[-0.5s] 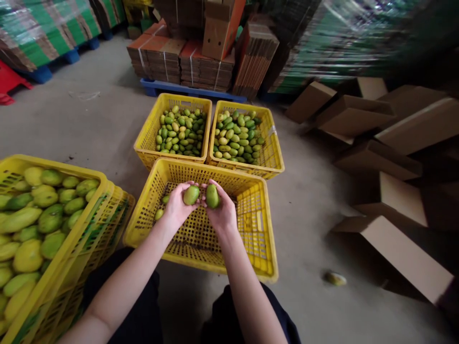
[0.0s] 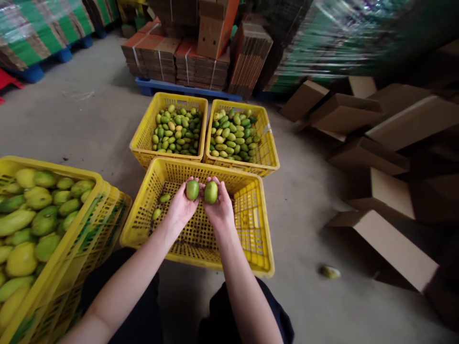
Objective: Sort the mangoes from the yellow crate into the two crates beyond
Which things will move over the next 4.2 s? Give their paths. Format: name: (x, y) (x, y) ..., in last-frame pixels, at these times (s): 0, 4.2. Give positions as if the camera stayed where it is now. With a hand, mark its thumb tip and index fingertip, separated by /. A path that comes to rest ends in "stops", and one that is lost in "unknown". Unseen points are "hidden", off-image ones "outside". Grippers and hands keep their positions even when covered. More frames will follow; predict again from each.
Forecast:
small green mango: (165, 198) (219, 239)
right hand: (219, 181)/(216, 179) (220, 222)/(212, 229)

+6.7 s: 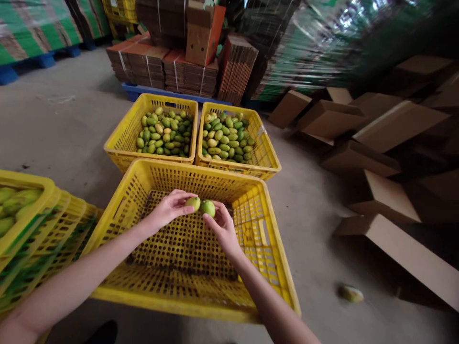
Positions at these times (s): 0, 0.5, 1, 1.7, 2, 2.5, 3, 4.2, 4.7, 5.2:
left hand: (196, 209)/(196, 197) (193, 204)/(195, 205) (192, 208)/(193, 200) (194, 214)/(195, 207) (191, 208)/(191, 199) (187, 203)/(191, 198) (192, 207)/(193, 200) (196, 214)/(194, 199) (194, 217)/(200, 203) (191, 212)/(198, 198)

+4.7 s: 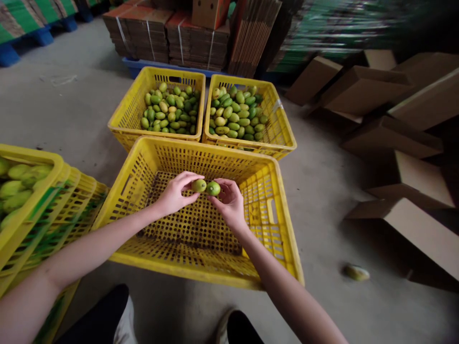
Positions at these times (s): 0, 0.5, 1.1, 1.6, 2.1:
small yellow-green mango: (199, 185) (199, 183) (200, 185) (202, 186) (184, 231)
small green mango: (213, 188) (213, 189) (213, 191) (215, 189) (214, 209)
left hand: (200, 193)/(206, 180) (197, 189)/(204, 175) (200, 183)/(205, 189) (199, 191)/(202, 178) (188, 241)/(186, 232)
right hand: (208, 196)/(217, 184) (207, 196)/(217, 185) (219, 186)/(217, 185) (222, 188)/(217, 178) (204, 195)/(209, 200)

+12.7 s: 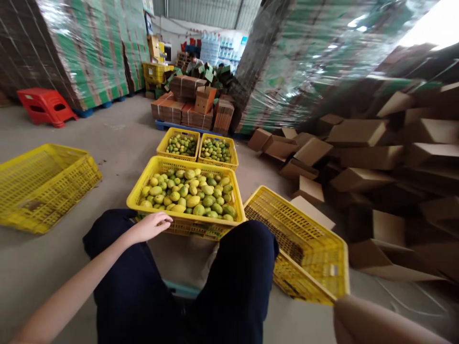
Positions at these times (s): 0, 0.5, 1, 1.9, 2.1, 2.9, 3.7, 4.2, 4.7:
large yellowish mango: hidden hidden hidden (220, 172) (215, 187) (230, 178) (212, 184) (211, 179) (209, 182)
large ridged green mango: hidden hidden hidden hidden hidden (195, 168) (191, 182) (195, 180) (193, 179)
left hand: (170, 223)/(173, 224) (186, 214)/(187, 215) (184, 207)/(182, 208) (173, 211)/(174, 208) (186, 192)/(186, 185) (195, 161)/(196, 171) (188, 175)/(199, 177) (190, 170)/(196, 171) (187, 172)/(196, 173)

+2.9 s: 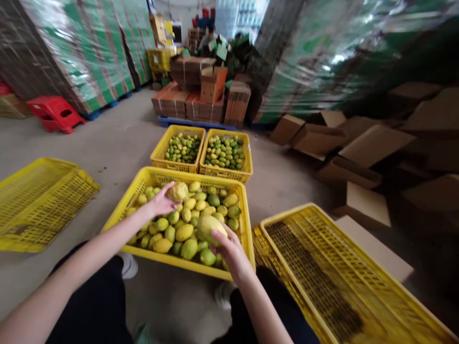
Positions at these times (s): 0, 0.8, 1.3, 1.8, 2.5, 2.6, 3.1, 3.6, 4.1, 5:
large yellowish mango: (212, 229) (192, 226) (190, 219) (190, 219) (189, 233) (191, 232) (189, 229) (188, 227) (191, 212) (168, 226)
large ridged green mango: (178, 192) (168, 217) (170, 217) (167, 214) (167, 224) (165, 223) (164, 224) (167, 226) (173, 218) (149, 215)
left hand: (175, 185)/(182, 195) (164, 206)/(181, 207) (164, 201)/(173, 203) (160, 205)/(174, 205) (160, 205)/(171, 211) (163, 205)/(170, 210) (159, 209)/(165, 210) (163, 209)/(169, 211) (173, 207)/(184, 214) (153, 218)/(149, 205)
right hand: (210, 229)/(206, 228) (199, 204)/(192, 212) (195, 204)/(192, 204) (196, 207)/(189, 207) (194, 214)/(189, 216) (192, 215)/(191, 217) (191, 212)/(188, 215) (194, 215)/(190, 206) (197, 209)/(198, 207) (158, 236)/(171, 210)

